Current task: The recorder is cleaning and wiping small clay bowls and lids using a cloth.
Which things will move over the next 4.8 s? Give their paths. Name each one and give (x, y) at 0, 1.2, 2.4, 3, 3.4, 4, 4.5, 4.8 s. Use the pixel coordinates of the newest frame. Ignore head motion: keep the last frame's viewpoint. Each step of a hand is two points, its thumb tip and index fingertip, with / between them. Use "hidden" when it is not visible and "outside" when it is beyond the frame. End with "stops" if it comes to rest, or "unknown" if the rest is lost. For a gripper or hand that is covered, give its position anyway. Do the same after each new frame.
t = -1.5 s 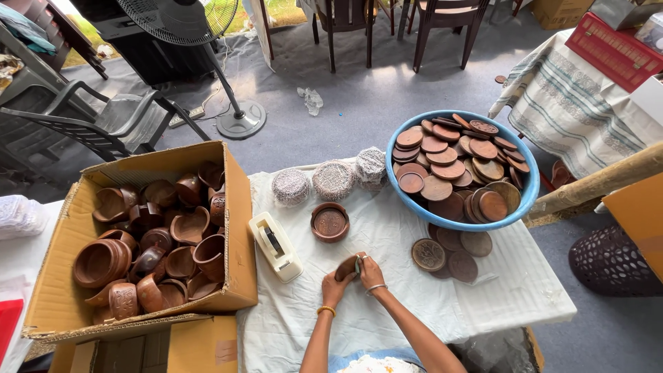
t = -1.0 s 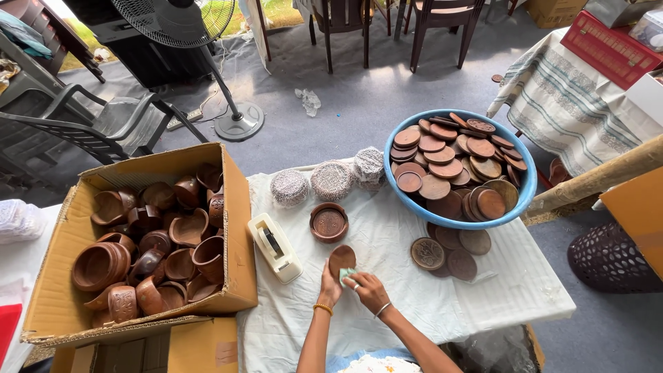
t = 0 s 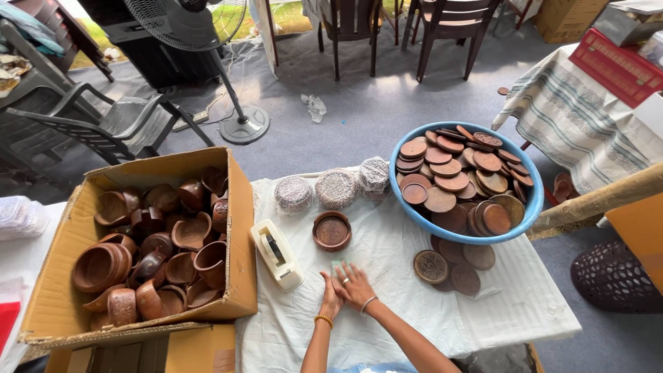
left hand: (320, 269)/(342, 282) (318, 271)/(340, 270) stops
right hand: (336, 288)/(339, 264) (337, 310)/(333, 280) (341, 285)/(342, 260) (344, 310)/(339, 284) (341, 279)/(343, 256) (343, 279)/(344, 257) (344, 298)/(335, 278) (344, 280)/(342, 260)

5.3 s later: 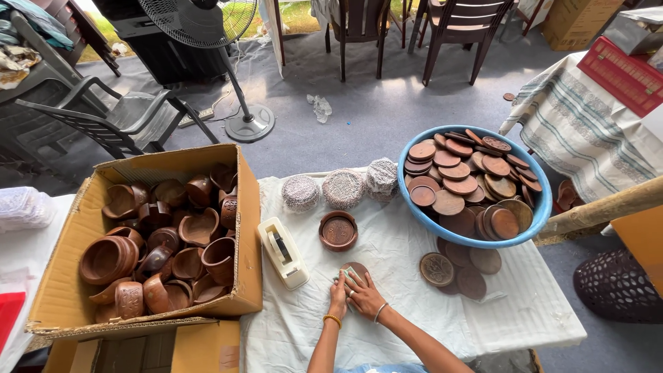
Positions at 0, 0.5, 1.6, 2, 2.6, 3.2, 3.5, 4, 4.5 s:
small pale green cloth: (348, 277) (344, 264) (348, 276) (355, 264) (349, 276) (358, 272) (356, 262) (349, 267) (345, 265)
left hand: (339, 269)/(348, 272) (343, 267)/(350, 268) (344, 270)/(351, 271) (338, 269)/(349, 272) (334, 268)/(348, 270) (342, 270)/(349, 267) (357, 277)/(354, 269) (359, 280)/(357, 275) (354, 285)/(354, 274)
right hand: (347, 298)/(339, 280) (336, 277)/(333, 259) (349, 298)/(341, 278) (346, 275)/(349, 254) (346, 288)/(343, 267) (354, 289)/(352, 267) (354, 273)/(352, 254) (350, 278)/(337, 266) (346, 284)/(334, 274)

